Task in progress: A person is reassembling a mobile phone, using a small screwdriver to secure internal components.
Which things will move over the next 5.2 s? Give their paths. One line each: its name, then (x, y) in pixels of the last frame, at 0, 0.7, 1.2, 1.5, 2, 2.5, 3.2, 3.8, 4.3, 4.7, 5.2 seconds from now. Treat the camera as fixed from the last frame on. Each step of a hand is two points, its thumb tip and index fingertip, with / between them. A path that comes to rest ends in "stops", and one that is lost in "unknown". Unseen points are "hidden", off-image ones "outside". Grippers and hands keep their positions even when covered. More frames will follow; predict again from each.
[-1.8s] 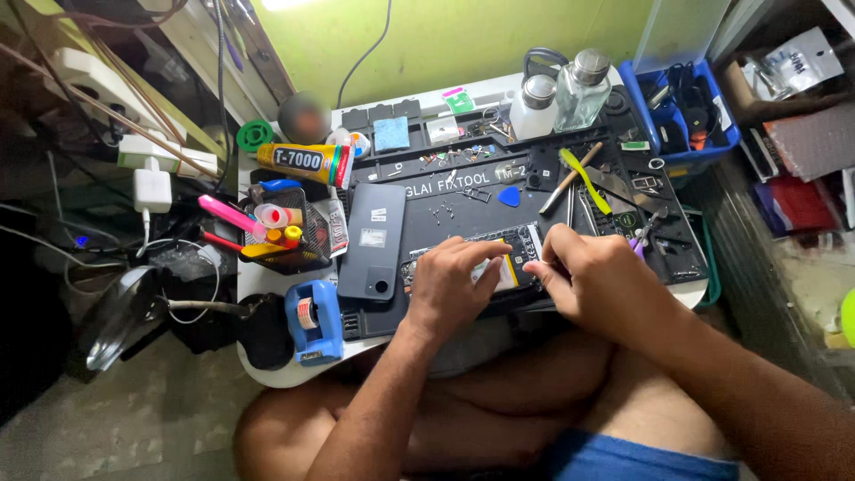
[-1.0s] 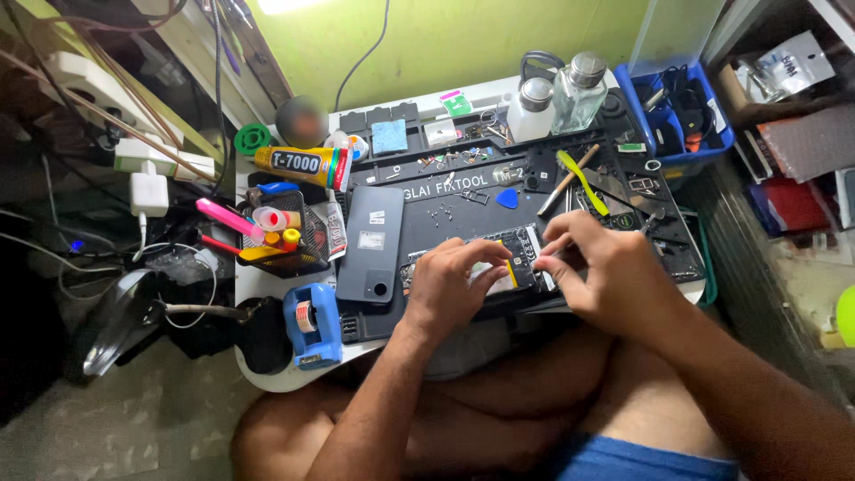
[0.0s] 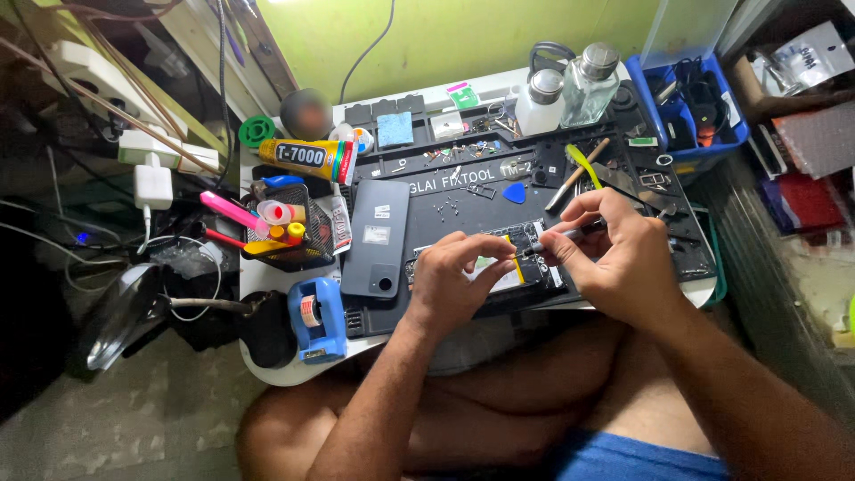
small precision screwdriver: (572, 235) (564, 251) (562, 252) (561, 250) (561, 245) (562, 253) (550, 260) (548, 262) (546, 260) (541, 265) (537, 264)
left hand: (512, 260)/(514, 250) (504, 270)/(512, 255) (520, 283)/(519, 271) (518, 283)/(517, 275) (516, 282)/(519, 276) (520, 289)/(516, 272) (519, 289)/(511, 273) (499, 271)/(497, 267) (433, 219)/(433, 214) (442, 217)/(437, 222) (437, 215)/(436, 228)
right hand: (548, 236)/(566, 224) (548, 259)/(553, 241) (546, 258)/(550, 242) (541, 256)/(545, 241) (541, 252)/(553, 236) (547, 261)/(550, 246) (537, 268)/(534, 254) (531, 271)/(536, 260) (529, 271)/(522, 244) (530, 275)/(533, 262) (528, 276)/(529, 262)

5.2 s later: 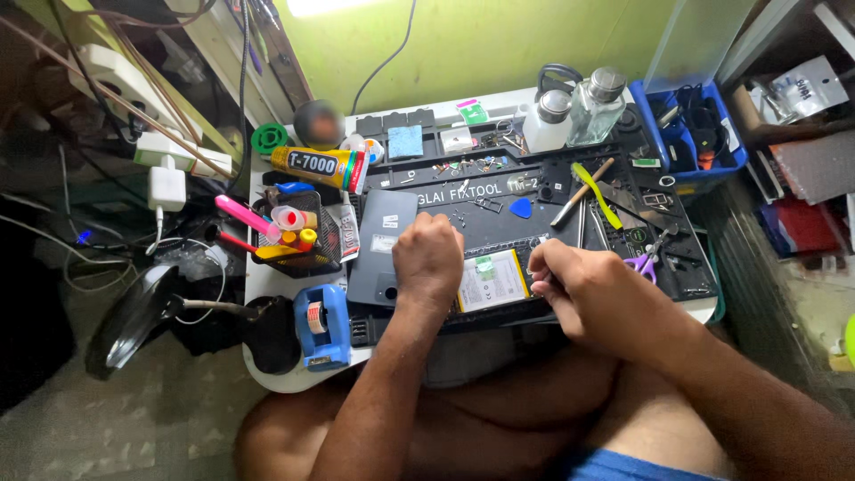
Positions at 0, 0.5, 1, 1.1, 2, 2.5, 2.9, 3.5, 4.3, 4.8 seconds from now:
small precision screwdriver: (545, 277) (545, 276) (552, 277) (552, 277) (542, 276) (569, 249) (566, 243) (562, 237) (559, 222) (553, 221)
left hand: (445, 226)/(444, 238) (435, 211)/(439, 221) (505, 246)/(489, 259) (514, 256)/(499, 261) (508, 270)/(518, 265) (515, 274)/(522, 260) (514, 269)/(517, 253) (519, 272)/(517, 237) (518, 282)/(512, 256) (528, 302)/(511, 256)
right hand: (536, 288)/(537, 274) (537, 282)/(547, 274) (539, 285)/(544, 271) (540, 287)/(532, 266) (535, 282)/(543, 278) (551, 259)/(558, 230) (549, 246)/(561, 221) (549, 238)/(562, 214) (548, 227)/(551, 199) (535, 228)/(546, 209)

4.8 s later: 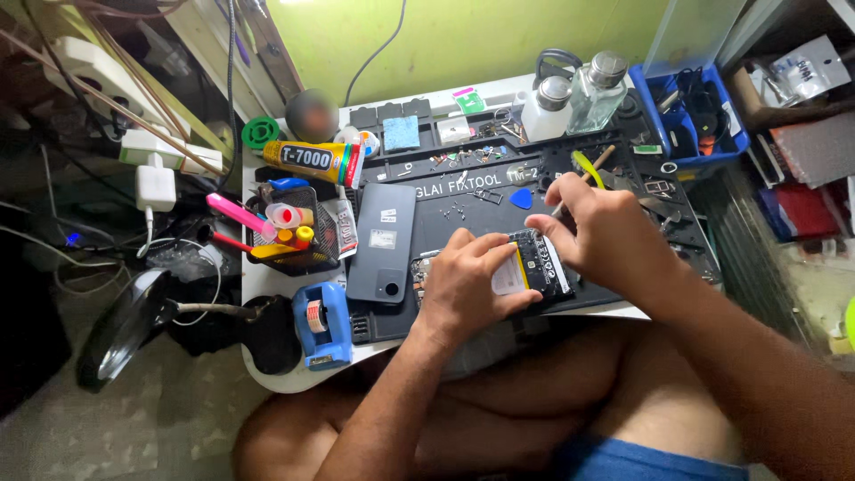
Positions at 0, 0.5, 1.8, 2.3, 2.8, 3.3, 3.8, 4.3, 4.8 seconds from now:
left hand: (532, 297)/(515, 250) (435, 216)/(439, 196) (436, 211)/(440, 220) (435, 212)/(440, 221) (441, 208)/(442, 216) (453, 198)/(440, 198) (450, 184)/(448, 202) (461, 212)/(461, 220) (504, 236)/(501, 244)
right hand: (539, 221)/(550, 202) (540, 224)/(539, 205) (536, 228)/(533, 214) (535, 228)/(538, 208) (535, 222)/(539, 207) (536, 225)/(538, 200) (536, 224)/(541, 211) (535, 224)/(533, 203) (545, 213)/(571, 187)

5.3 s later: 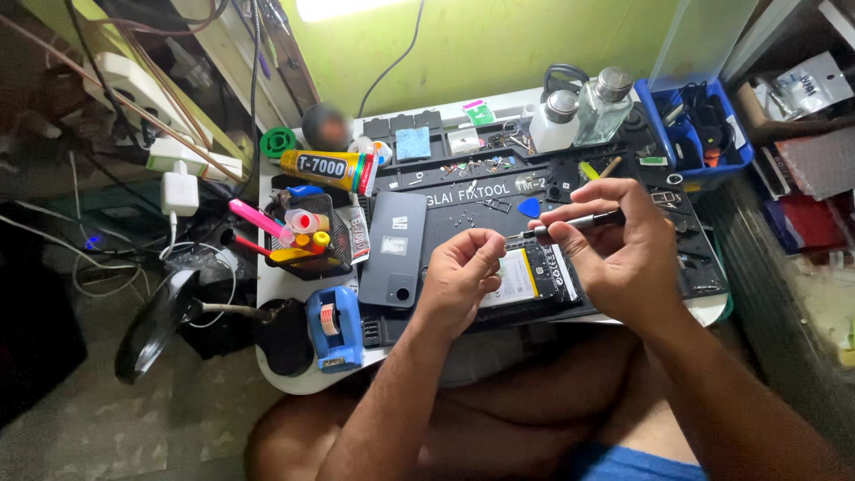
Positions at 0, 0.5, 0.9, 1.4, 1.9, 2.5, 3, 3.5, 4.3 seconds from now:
small precision screwdriver: (570, 223) (567, 225) (577, 229) (575, 232) (569, 232) (559, 236) stops
left hand: (500, 236)/(507, 243) (500, 235)/(510, 242) (508, 247)/(517, 253) (524, 273)/(523, 273) (509, 267)/(509, 245) (507, 273)/(510, 249) (512, 280)/(510, 249) (516, 289)/(511, 248) (517, 290)/(510, 249)
right hand: (550, 222)/(572, 199) (548, 227)/(568, 204) (550, 235)/(568, 204) (559, 239)/(564, 208) (554, 241)/(550, 212) (546, 244)/(536, 215) (539, 247)/(538, 225) (536, 252)/(529, 218) (539, 248)/(537, 230)

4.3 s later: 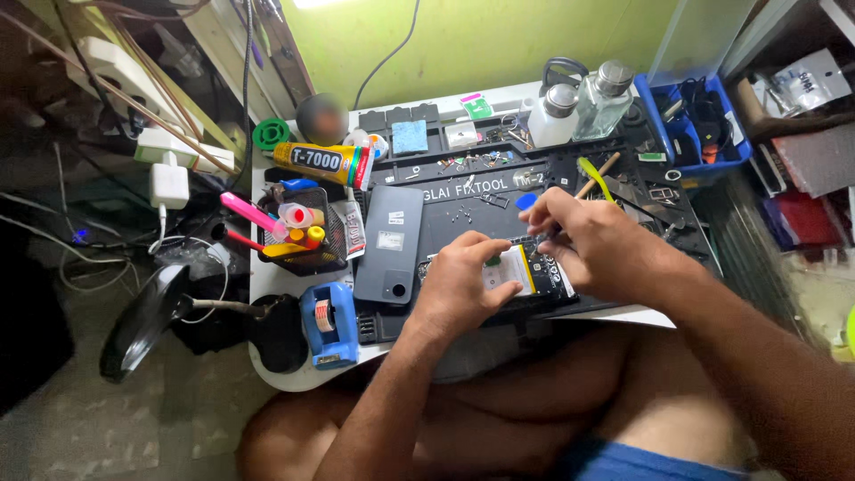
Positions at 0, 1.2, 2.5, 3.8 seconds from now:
small precision screwdriver: (554, 234) (552, 234) (549, 235) (582, 216)
left hand: (515, 286)/(508, 245) (475, 237)/(472, 221) (443, 220)/(445, 226) (485, 239)/(496, 238)
right hand: (538, 244)/(536, 226) (538, 246)/(538, 234) (532, 246)/(532, 225) (560, 216)/(580, 184)

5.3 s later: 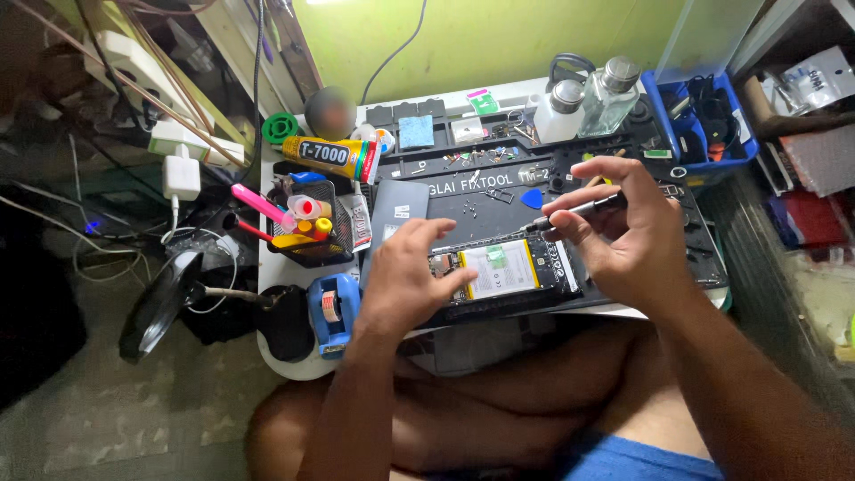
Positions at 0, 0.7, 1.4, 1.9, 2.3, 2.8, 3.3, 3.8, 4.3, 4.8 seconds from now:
small precision screwdriver: (577, 214) (585, 214) (585, 199) (615, 167) (591, 171) (561, 177) (529, 183) (532, 203) (469, 249) (475, 240)
black plastic motherboard cover: (564, 174) (564, 174) (564, 174) (564, 174) (564, 174) (572, 156) (507, 214) (502, 231) (456, 277) (457, 281)
left hand: (474, 271)/(454, 222) (485, 264)/(468, 222) (470, 218)/(471, 221) (454, 215)/(450, 199) (441, 240)/(439, 219) (433, 250)/(434, 233) (456, 271)/(467, 264) (476, 274)/(467, 279) (437, 258)/(437, 248) (439, 271)/(442, 255)
right hand: (555, 215)/(577, 176) (567, 213)/(589, 176) (585, 187)/(605, 161) (610, 170)/(606, 152) (554, 199)/(568, 150) (580, 150)/(585, 128) (526, 198)/(520, 173) (515, 218)/(508, 190) (458, 268)/(456, 249) (462, 258)/(460, 253)

